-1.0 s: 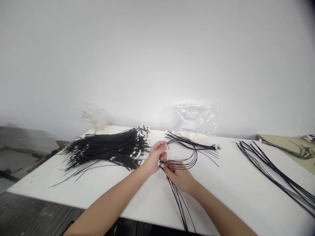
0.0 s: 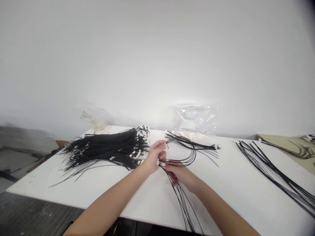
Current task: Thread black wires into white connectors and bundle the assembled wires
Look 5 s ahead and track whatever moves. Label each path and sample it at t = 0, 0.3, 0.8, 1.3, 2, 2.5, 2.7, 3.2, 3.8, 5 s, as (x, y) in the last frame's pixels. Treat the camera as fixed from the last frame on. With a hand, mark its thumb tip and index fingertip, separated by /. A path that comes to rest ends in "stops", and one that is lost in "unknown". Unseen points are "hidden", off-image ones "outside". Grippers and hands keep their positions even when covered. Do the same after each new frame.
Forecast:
black wire harness with white connectors: (177, 163) (177, 163) (177, 161) (177, 162) (178, 164) (171, 154) (163, 143) (145, 136) (160, 140) (174, 162)
left hand: (166, 144)/(165, 143) (166, 144)/(165, 143) (165, 144)/(164, 142) (165, 144)/(165, 143) (166, 145)/(166, 143) (157, 138)/(157, 136) (147, 132)/(147, 130) (129, 127)/(129, 126) (144, 131)/(143, 130) (165, 144)/(165, 142)
right hand: (165, 167)/(166, 170) (165, 165)/(166, 168) (166, 165)/(169, 170) (169, 168)/(170, 167) (170, 174)/(173, 179) (173, 180)/(172, 180) (174, 183)/(172, 183) (184, 172)/(186, 171) (204, 144)/(200, 145) (192, 148)/(188, 143)

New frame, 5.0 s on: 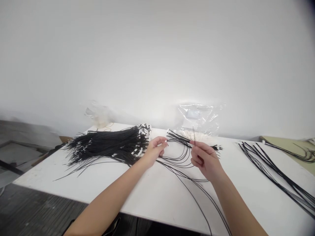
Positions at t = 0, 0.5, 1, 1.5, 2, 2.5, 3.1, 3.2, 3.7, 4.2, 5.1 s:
black wire harness with white connectors: (176, 161) (178, 164) (178, 165) (179, 167) (179, 172) (179, 172) (174, 157) (174, 155) (174, 155) (174, 155) (177, 156)
left hand: (167, 142)/(167, 141) (168, 144)/(170, 141) (169, 144)/(171, 142) (170, 146)/(172, 144) (173, 150)/(174, 148) (174, 149)/(174, 148) (165, 139)/(165, 138) stops
right hand: (196, 147)/(191, 142) (185, 151)/(183, 152) (184, 152)/(182, 152) (185, 155)/(181, 153) (181, 156)/(177, 156) (182, 157)/(177, 158) (185, 154)/(185, 147) (182, 156)/(181, 153) (174, 163)/(173, 165) (179, 160)/(179, 162) (227, 137)/(222, 134)

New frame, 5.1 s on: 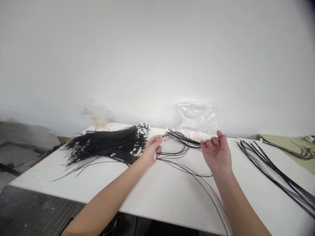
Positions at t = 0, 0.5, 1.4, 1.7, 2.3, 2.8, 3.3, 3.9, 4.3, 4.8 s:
black wire harness with white connectors: (175, 155) (176, 161) (176, 163) (176, 164) (177, 164) (177, 170) (177, 173) (171, 148) stops
left hand: (162, 138)/(162, 137) (167, 143)/(168, 139) (167, 143)/(168, 140) (168, 143)/(168, 140) (168, 143)/(169, 141) (171, 147)/(172, 141) (172, 148)/(172, 142) (157, 134)/(155, 132) stops
right hand: (224, 135)/(220, 132) (184, 152)/(183, 154) (182, 155)/(184, 163) (183, 155)/(184, 162) (183, 154)/(185, 160) (181, 155)/(178, 155) (179, 156)/(179, 161) (189, 145)/(189, 144) (174, 159)/(171, 161) (175, 167)/(176, 163)

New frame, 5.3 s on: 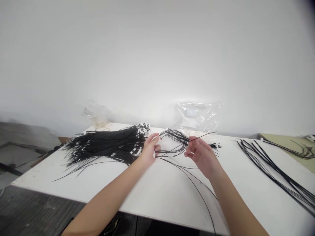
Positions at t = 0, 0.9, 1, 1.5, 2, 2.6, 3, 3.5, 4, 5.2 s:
black wire harness with white connectors: (173, 152) (176, 162) (176, 162) (176, 162) (177, 167) (176, 171) (175, 164) (173, 151) (173, 152) (175, 157)
left hand: (159, 136)/(158, 135) (165, 141)/(166, 138) (165, 141)/(166, 138) (166, 141)/(167, 138) (169, 145)/(169, 142) (171, 147)/(171, 145) (167, 142)/(167, 140) (159, 136)/(158, 135) (160, 137)/(159, 136) (163, 139)/(163, 138)
right hand: (197, 143)/(191, 139) (184, 149)/(181, 149) (184, 149)/(182, 149) (184, 150)/(182, 150) (183, 151)/(179, 151) (179, 154)/(177, 156) (179, 152)/(178, 148) (171, 161)/(171, 162) (172, 160)/(172, 162) (215, 136)/(212, 131)

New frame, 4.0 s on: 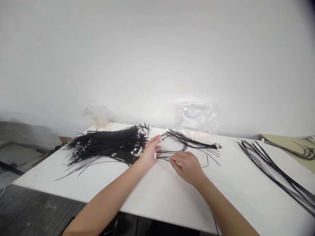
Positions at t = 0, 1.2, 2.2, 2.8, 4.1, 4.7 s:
black wire harness with white connectors: (174, 152) (176, 158) (177, 164) (177, 166) (176, 171) (177, 174)
left hand: (161, 137)/(160, 136) (164, 140)/(163, 138) (168, 142)/(168, 139) (169, 143)/(169, 141) (172, 147)/(173, 146) (172, 148)/(173, 147)
right hand: (173, 160)/(173, 162) (216, 136)/(213, 132) (184, 153)/(179, 151) (185, 153)/(180, 151) (180, 155)/(177, 155) (181, 156)/(176, 156)

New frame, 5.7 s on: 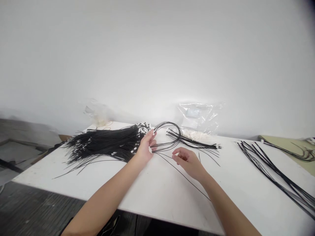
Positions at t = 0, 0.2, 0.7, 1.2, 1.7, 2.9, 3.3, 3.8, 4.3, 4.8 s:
black wire harness with white connectors: (170, 146) (169, 146) (172, 148) (175, 159) (176, 166) (176, 172) stops
right hand: (174, 156)/(175, 157) (183, 155)/(182, 157) (220, 139)/(217, 137) (186, 148)/(184, 144) (181, 152)/(177, 152) (180, 156)/(176, 154) stops

